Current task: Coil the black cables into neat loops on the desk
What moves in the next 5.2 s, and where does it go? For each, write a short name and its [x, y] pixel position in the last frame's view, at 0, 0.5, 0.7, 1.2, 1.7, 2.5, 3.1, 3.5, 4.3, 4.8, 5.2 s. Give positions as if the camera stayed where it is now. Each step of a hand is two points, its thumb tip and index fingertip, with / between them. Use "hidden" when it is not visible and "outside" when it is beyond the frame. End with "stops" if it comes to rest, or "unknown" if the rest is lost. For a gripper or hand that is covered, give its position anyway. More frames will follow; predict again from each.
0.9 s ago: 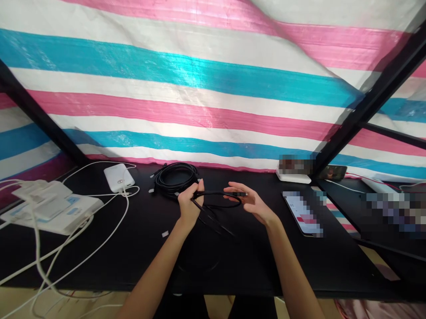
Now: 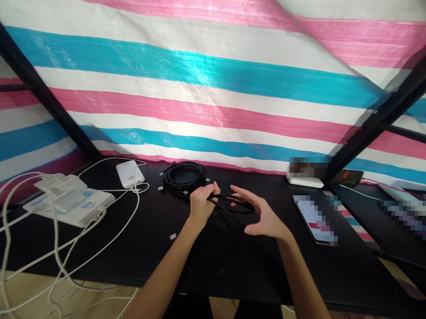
black cable with silver plugs: [230, 206] [234, 209] [243, 197] [238, 195] [252, 189] [253, 185] [255, 183] [246, 186] [237, 200] [236, 208] [231, 204]
left hand: [217, 185]/[212, 200] [221, 184]/[213, 201] [225, 186]/[221, 197] [224, 187]/[223, 194] [233, 204]/[227, 188] [243, 219]/[264, 215] [237, 205]/[222, 172] [234, 188]/[225, 176] [225, 183]/[210, 199] [229, 186]/[219, 200] [226, 188]/[212, 195]
right hand: [243, 234]/[233, 187] [238, 208]/[233, 202] [257, 190]/[254, 185] [250, 189]/[250, 187] [266, 181]/[271, 191] [267, 180]/[273, 194] [275, 179]/[280, 198] [263, 181]/[269, 199] [252, 183]/[247, 185] [246, 187]/[244, 184] [252, 183]/[248, 190]

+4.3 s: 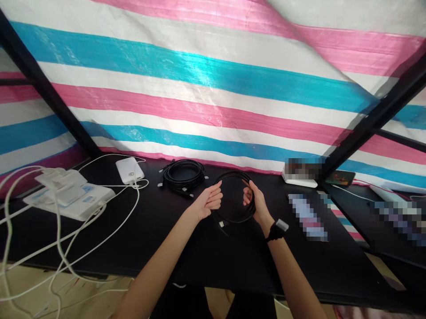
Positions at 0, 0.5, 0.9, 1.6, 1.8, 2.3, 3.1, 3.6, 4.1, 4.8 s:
black cable with silver plugs: [234, 197] [233, 205] [229, 201] [228, 189] [231, 195] [237, 191] [247, 171] [233, 172] [231, 175] [238, 209]
left hand: [224, 181]/[208, 196] [227, 184]/[217, 197] [224, 186]/[211, 192] [213, 178]/[202, 192] [223, 182]/[212, 190] [226, 186]/[217, 192] [237, 191]/[245, 210] [230, 190]/[236, 188] [222, 183]/[223, 188] [230, 187]/[226, 198]
right hand: [249, 181]/[244, 184] [243, 185]/[241, 183] [250, 181]/[245, 188] [244, 185]/[240, 176] [244, 185]/[238, 184] [255, 180]/[253, 193] [263, 179]/[251, 188] [240, 185]/[230, 196] [250, 183]/[243, 176] [248, 183]/[242, 181]

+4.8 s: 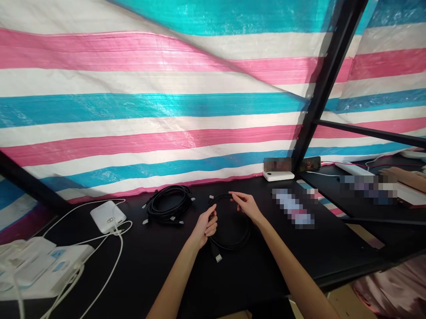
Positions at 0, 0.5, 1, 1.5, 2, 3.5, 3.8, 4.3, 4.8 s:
black cable with silver plugs: [230, 222] [229, 223] [228, 222] [225, 220] [214, 210] [221, 205] [216, 201] [218, 195] [218, 195]
left hand: [216, 202]/[216, 215] [209, 201]/[209, 205] [210, 200]/[218, 202] [210, 198]/[215, 212] [197, 199]/[192, 217] [217, 210]/[223, 215] [216, 205]/[228, 210] [219, 206]/[226, 206] [208, 208]/[215, 207]
right hand: [232, 194]/[228, 193] [231, 198]/[226, 194] [232, 196]/[228, 191] [231, 196]/[227, 192] [223, 203]/[223, 204] [235, 198]/[236, 198] [236, 196]/[234, 193] [234, 198]/[236, 192] [243, 194]/[241, 191]

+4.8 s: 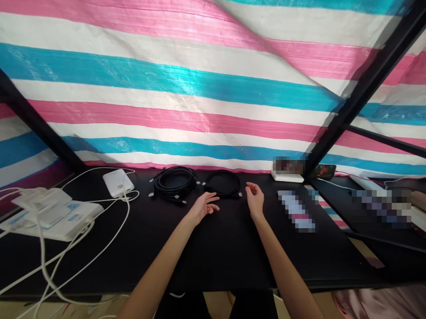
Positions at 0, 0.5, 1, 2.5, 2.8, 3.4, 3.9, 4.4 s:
left hand: [211, 194]/[218, 194] [227, 200]/[230, 194] [211, 193]/[215, 191] [216, 201]/[220, 194] [215, 202]/[217, 192] [215, 202]/[215, 193] [206, 192]/[209, 185] [185, 190]/[188, 187]
right hand: [248, 187]/[246, 184] [246, 187]/[244, 185] [248, 188]/[246, 186] [244, 190]/[242, 188] [233, 197]/[230, 191] [235, 197]/[232, 191] stops

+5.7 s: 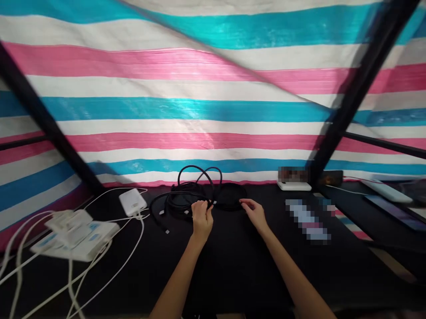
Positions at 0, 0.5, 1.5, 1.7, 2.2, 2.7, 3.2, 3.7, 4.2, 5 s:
black cable with silver plugs: [194, 189] [222, 202] [226, 212] [226, 214] [229, 214] [228, 212] [228, 211] [239, 212] stops
left hand: [209, 205]/[212, 203] [236, 216]/[236, 216] [234, 216]/[230, 230] [232, 214]/[227, 229] [226, 208]/[223, 223] [220, 204]/[223, 216] [205, 196]/[215, 212] [205, 199]/[212, 209] [211, 199]/[216, 199] [218, 200]/[224, 210]
right hand: [243, 203]/[240, 201] [246, 197]/[237, 198] [246, 201]/[242, 201] [243, 204]/[242, 201] [237, 207]/[237, 202] [238, 203]/[236, 199] [241, 212]/[239, 201] [254, 198]/[252, 195] [252, 198]/[248, 192] [251, 198]/[249, 189]

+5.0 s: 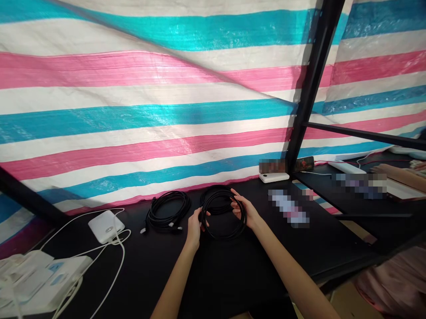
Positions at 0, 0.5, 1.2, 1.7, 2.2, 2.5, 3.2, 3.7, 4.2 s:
black cable with silver plugs: [224, 214] [224, 217] [225, 217] [223, 218] [223, 215] [224, 213] [218, 221] [216, 221] [219, 218]
left hand: [201, 207]/[209, 216] [203, 207]/[209, 215] [206, 207]/[209, 208] [202, 204]/[205, 211] [206, 205]/[209, 203] [206, 211]/[209, 205] [188, 207]/[202, 212] [213, 213]/[216, 213] [192, 207]/[204, 210]
right hand: [234, 198]/[232, 189] [227, 202]/[227, 196] [229, 200]/[229, 200] [228, 197]/[227, 197] [236, 192]/[233, 193] [239, 188]/[237, 193] [228, 201]/[228, 195] [226, 204]/[224, 195] [232, 196]/[233, 188]

